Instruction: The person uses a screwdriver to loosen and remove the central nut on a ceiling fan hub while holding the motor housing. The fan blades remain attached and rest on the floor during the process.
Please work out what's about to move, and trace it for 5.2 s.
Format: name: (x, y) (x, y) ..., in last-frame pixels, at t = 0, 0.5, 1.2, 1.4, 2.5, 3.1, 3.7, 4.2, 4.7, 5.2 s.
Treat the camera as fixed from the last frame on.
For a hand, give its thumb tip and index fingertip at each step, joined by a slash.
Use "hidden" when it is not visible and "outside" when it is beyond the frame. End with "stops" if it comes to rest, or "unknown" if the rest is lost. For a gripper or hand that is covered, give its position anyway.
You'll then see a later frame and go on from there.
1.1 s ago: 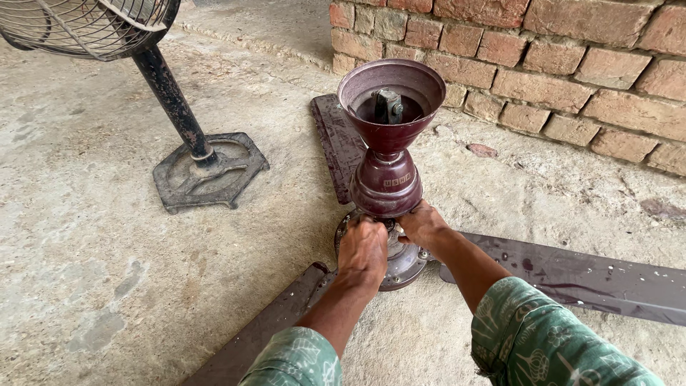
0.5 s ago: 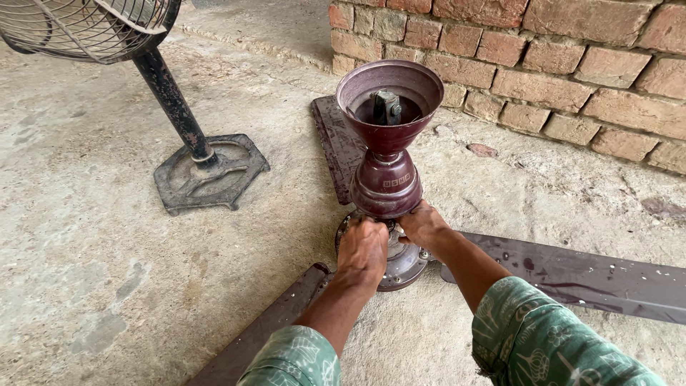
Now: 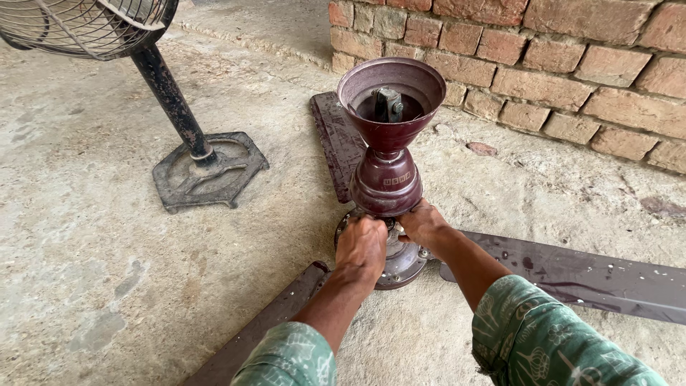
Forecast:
left hand: (371, 233)/(371, 239) (369, 233)/(369, 244) (356, 231)/(358, 235) (357, 238)/(362, 227) (371, 228)/(362, 224) (365, 224)/(367, 225) (356, 223)/(361, 225) (351, 222)/(348, 214) (351, 213)/(353, 205) (346, 226)/(353, 217)
right hand: (395, 215)/(393, 202) (402, 202)/(397, 197) (407, 196)/(401, 195) (406, 196)/(400, 195) (395, 222)/(387, 213) (392, 212)/(389, 206) stops

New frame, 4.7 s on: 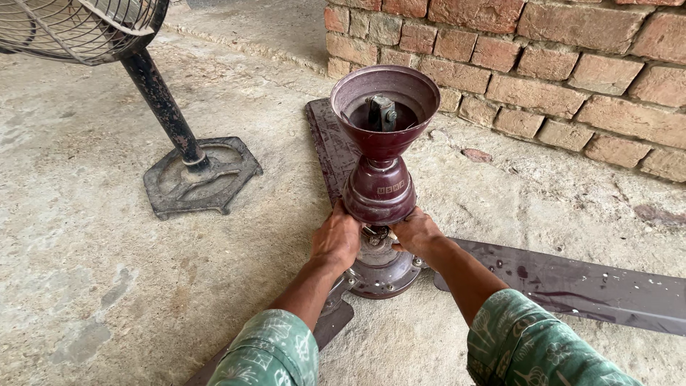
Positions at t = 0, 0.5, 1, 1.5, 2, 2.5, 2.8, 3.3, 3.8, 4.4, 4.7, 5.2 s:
small metal screwdriver: (367, 228) (364, 229) (365, 230) (367, 228) (368, 229) (371, 233) (372, 235) (375, 237) (369, 239) (374, 240) stops
left hand: (346, 219)/(349, 211) (342, 232)/(349, 223) (347, 232)/(354, 220) (346, 238)/(355, 222) (350, 239)/(360, 212) (353, 231)/(359, 229) (357, 235)/(366, 229) (354, 244)/(357, 247) (357, 246)/(356, 245) (356, 246)/(362, 242) (362, 255)/(362, 253) (361, 253)/(363, 252)
right hand: (386, 221)/(387, 215) (388, 220)/(386, 212) (388, 219)/(386, 214) (388, 219)/(385, 212) (387, 217)/(387, 209) (388, 220)/(385, 217) (388, 220)/(386, 214) (390, 216)/(387, 210) (393, 209)/(389, 207) (386, 218)/(385, 217) (389, 211)/(385, 211) (389, 232)/(381, 220)

